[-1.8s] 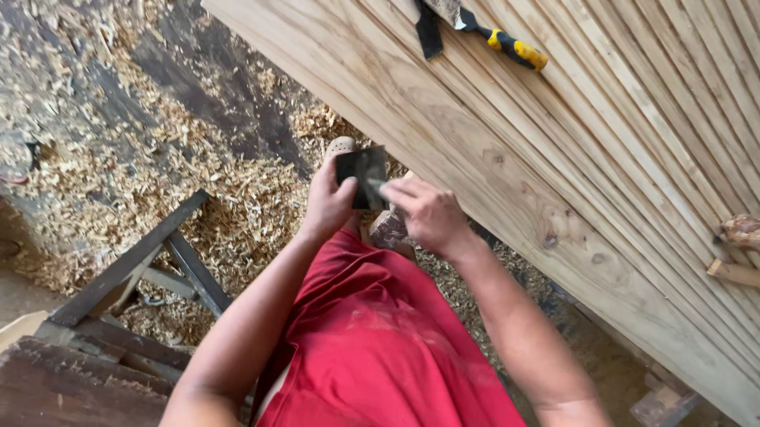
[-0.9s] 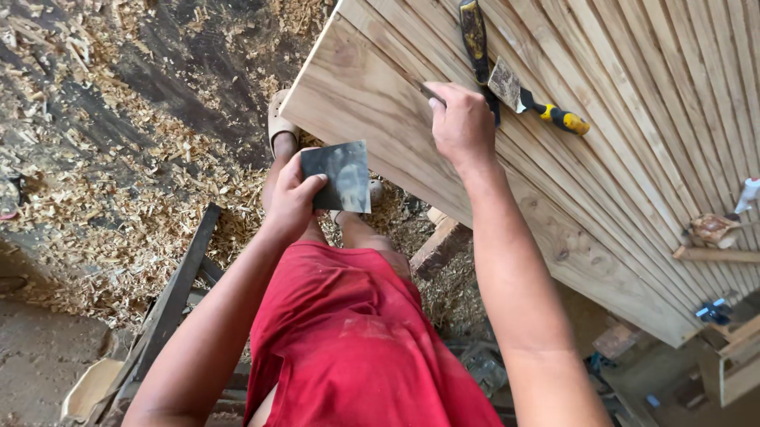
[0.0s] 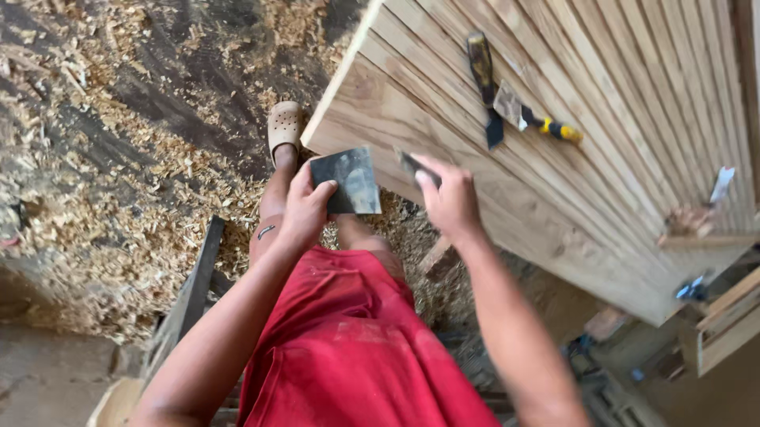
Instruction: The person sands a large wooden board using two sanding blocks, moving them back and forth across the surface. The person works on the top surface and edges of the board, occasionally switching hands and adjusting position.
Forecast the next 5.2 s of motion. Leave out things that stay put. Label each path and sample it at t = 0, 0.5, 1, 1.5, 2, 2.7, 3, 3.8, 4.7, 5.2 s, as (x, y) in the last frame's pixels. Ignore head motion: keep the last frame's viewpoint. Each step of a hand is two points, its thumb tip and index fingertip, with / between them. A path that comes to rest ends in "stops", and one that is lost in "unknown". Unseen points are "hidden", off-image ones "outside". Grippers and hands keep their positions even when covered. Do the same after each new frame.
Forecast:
square blue-grey metal scraper: (346, 181) (335, 164) (285, 140) (388, 122) (398, 73) (382, 77) (368, 52) (387, 34) outside outside
dark square metal scraper: (418, 168) (397, 180) (408, 168) (460, 161) (501, 69) outside outside outside hidden hidden
left hand: (335, 175)/(336, 156) (323, 163)/(320, 134) (272, 150)/(266, 133) (373, 127)/(371, 107) (387, 80)/(381, 44) (371, 76)/(363, 52) (358, 52)/(350, 28) (379, 31)/(374, 11) outside outside
right hand: (423, 168)/(416, 151) (395, 185)/(381, 164) (413, 172)/(399, 158) (467, 183)/(472, 158) (484, 167)/(466, 153) outside outside outside (467, 56)/(461, 29) outside

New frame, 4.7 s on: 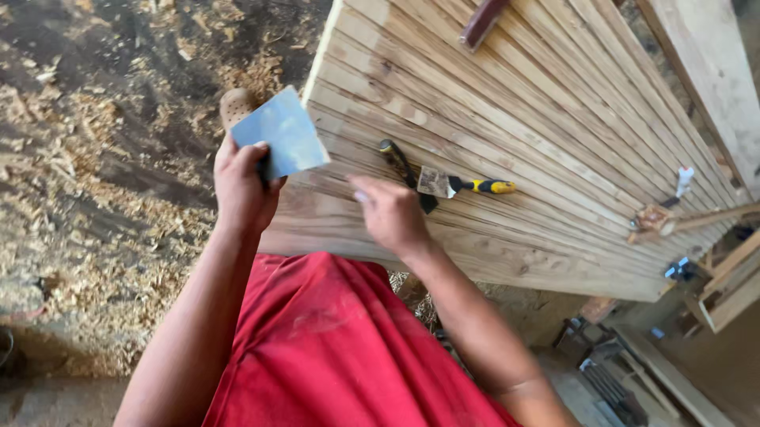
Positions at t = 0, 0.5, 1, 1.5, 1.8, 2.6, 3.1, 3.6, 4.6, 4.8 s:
square blue-grey metal scraper: (280, 134) (226, 129) (233, 143) (250, 147) (257, 151) (239, 160) (224, 168) (222, 168) (218, 124) (239, 135)
dark square metal scraper: hidden hidden (348, 93) (335, 92) (355, 121) (282, 190) (295, 111) (309, 97) (268, 95) (261, 58)
left hand: (265, 142)/(263, 125) (212, 138)/(201, 118) (222, 153)/(215, 136) (241, 151)/(231, 133) (246, 154)/(237, 134) (228, 164)/(218, 141) (216, 174)/(207, 157) (213, 178)/(205, 162) (210, 139)/(203, 119) (219, 143)/(216, 117)
right hand: (360, 186)/(350, 167) (367, 119)/(353, 103) (360, 101)/(347, 84) (355, 111)/(341, 94) (357, 114)/(335, 111) (319, 174)/(280, 177) (302, 82)/(302, 107) (323, 75)/(319, 104) (270, 97)/(250, 83) (250, 39)/(257, 26)

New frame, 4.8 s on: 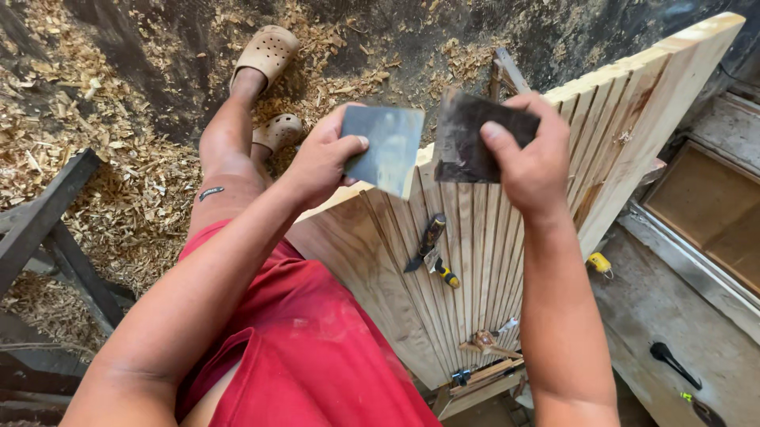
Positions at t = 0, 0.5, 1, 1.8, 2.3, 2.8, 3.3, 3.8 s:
square blue-grey metal scraper: (382, 148) (390, 155) (356, 108) (347, 127) (339, 128) (328, 124) (396, 160) (424, 298)
dark square metal scraper: (479, 140) (490, 191) (457, 142) (411, 162) (416, 156) (412, 162) (434, 239) hidden
left hand: (363, 140)/(372, 117) (369, 146)/(387, 125) (338, 112)/(337, 83) (334, 125)/(336, 105) (326, 127)/(327, 107) (315, 123)/(315, 103) (379, 163)/(386, 136) (429, 283)/(451, 269)
right hand: (489, 128)/(496, 122) (492, 172)/(506, 175) (461, 146)/(457, 132) (433, 161)/(421, 168) (436, 148)/(424, 156) (435, 162)/(424, 166) (439, 255)/(443, 233) (389, 340)/(378, 323)

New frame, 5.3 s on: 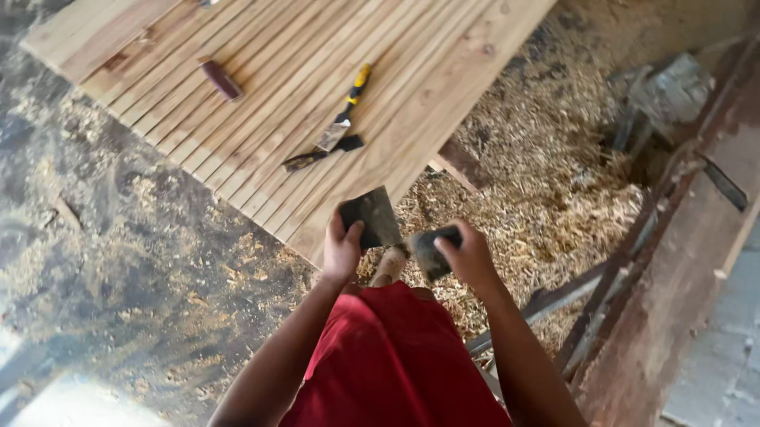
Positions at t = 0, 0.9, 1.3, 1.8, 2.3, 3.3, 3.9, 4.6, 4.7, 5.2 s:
square blue-grey metal scraper: (369, 218) (504, 291) (618, 372) hidden hidden hidden hidden hidden hidden (617, 371)
dark square metal scraper: (435, 250) (511, 310) (624, 381) hidden hidden hidden hidden hidden hidden (612, 378)
yellow and black handled chisel: (354, 97) (354, 97) (354, 97) (354, 97) (354, 97) (361, 91) (391, 128) stops
worn dark-handled chisel: (312, 157) (312, 157) (312, 157) (312, 157) (312, 157) (334, 167) (343, 161) (342, 175) stops
left hand: (361, 225)/(355, 205) (498, 296)/(497, 290) (474, 294)/(468, 284) (418, 260)/(417, 265) (335, 197)/(326, 188) (336, 181)/(333, 153) (351, 181)/(336, 154) (326, 206)/(317, 184) (316, 214)/(310, 192) (318, 205)/(317, 184)
right hand: (441, 240)/(446, 231) (529, 325)/(525, 318) (622, 363)/(617, 367) (555, 261)/(548, 278) (391, 229)/(394, 229) (365, 115)/(349, 101) (390, 135)/(388, 127) (366, 194)/(370, 196) (361, 203)/(364, 206) (398, 228)/(398, 230)

